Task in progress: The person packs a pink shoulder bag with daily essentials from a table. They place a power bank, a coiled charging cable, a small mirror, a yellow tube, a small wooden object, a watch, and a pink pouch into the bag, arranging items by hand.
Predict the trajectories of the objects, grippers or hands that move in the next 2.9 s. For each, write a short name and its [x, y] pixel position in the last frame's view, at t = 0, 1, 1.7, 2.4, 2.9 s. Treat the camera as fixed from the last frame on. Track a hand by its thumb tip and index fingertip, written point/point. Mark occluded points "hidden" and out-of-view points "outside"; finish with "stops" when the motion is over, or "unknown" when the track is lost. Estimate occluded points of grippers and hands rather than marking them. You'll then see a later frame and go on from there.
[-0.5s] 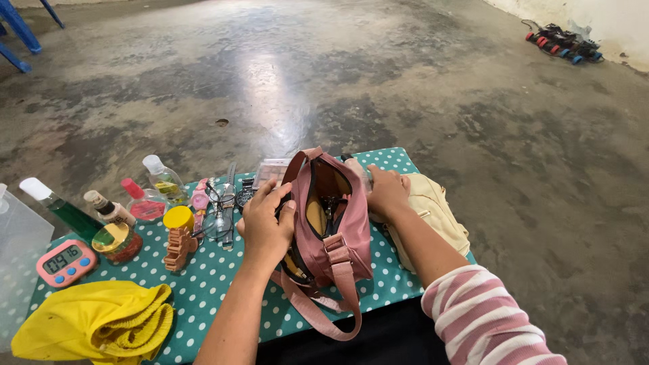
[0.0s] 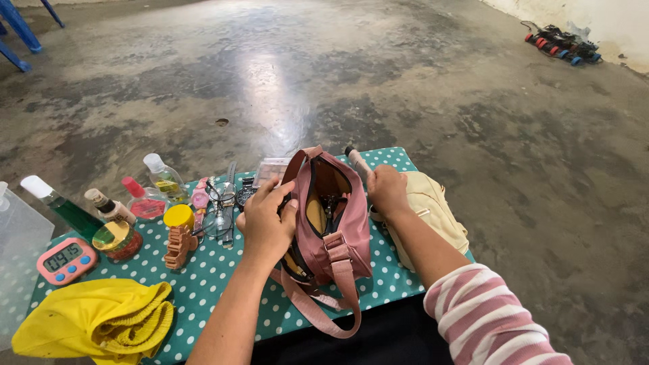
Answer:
pale pink tube with black cap: [361, 166] [325, 166] [316, 178] [322, 186] [327, 195]
left hand: [293, 205]/[290, 185] [297, 177]/[294, 168] [295, 182]/[292, 171] [324, 197]/[315, 189] [322, 211]/[323, 207]
right hand: [370, 173]/[375, 177] [360, 150]/[353, 155] [346, 155]/[341, 166] [339, 184]/[342, 165] [349, 185]/[343, 163]

